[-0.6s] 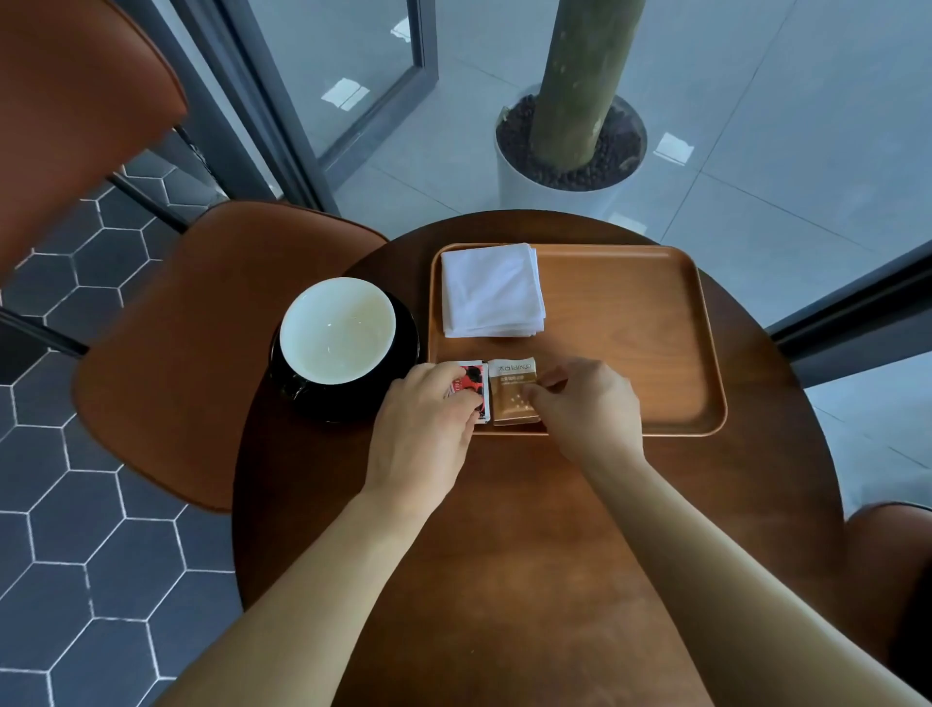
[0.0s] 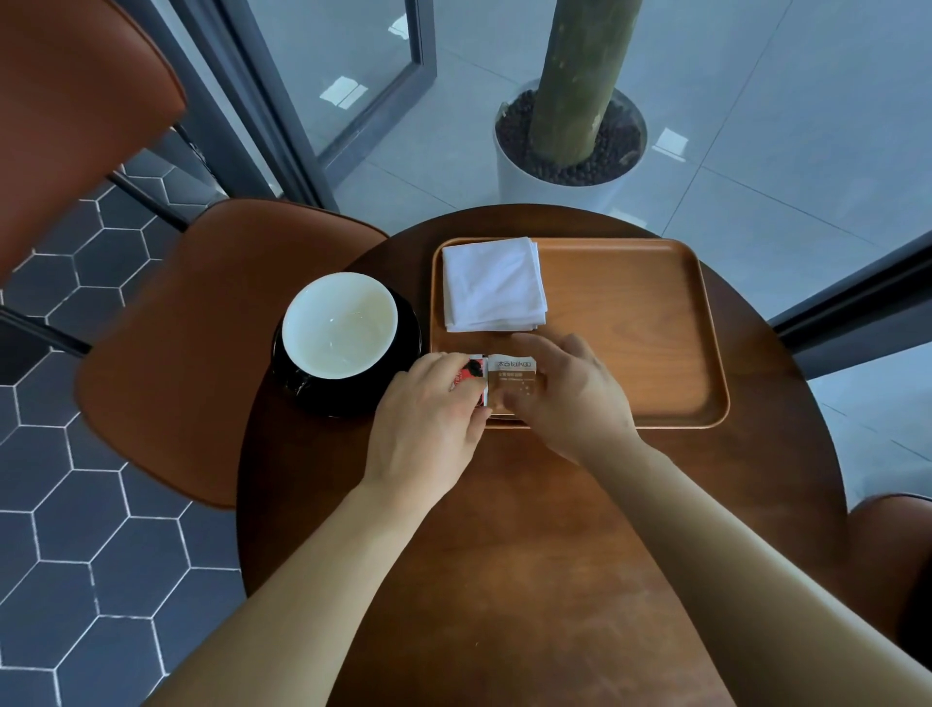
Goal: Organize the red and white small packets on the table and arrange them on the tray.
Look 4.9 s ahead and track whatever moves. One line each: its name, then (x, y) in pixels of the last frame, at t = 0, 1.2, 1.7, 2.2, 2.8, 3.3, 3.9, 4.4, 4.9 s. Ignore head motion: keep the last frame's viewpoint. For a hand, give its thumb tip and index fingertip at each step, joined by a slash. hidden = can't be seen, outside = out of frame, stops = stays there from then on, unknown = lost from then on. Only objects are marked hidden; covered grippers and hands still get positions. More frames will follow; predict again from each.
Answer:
left hand: (475, 406)/(469, 390) (463, 406)/(465, 383) (462, 406)/(465, 387) (460, 405)/(466, 383) (470, 399)/(469, 341) (473, 400)/(475, 341) (461, 414)/(462, 380) (463, 412)/(466, 380) (458, 417)/(461, 391)
right hand: (509, 389)/(517, 336) (512, 380)/(526, 350) (513, 381)/(514, 353) (520, 382)/(517, 353) (514, 374)/(519, 354) (513, 378)/(521, 354) (517, 380)/(521, 356) (516, 388)/(528, 362) (515, 410)/(523, 364)

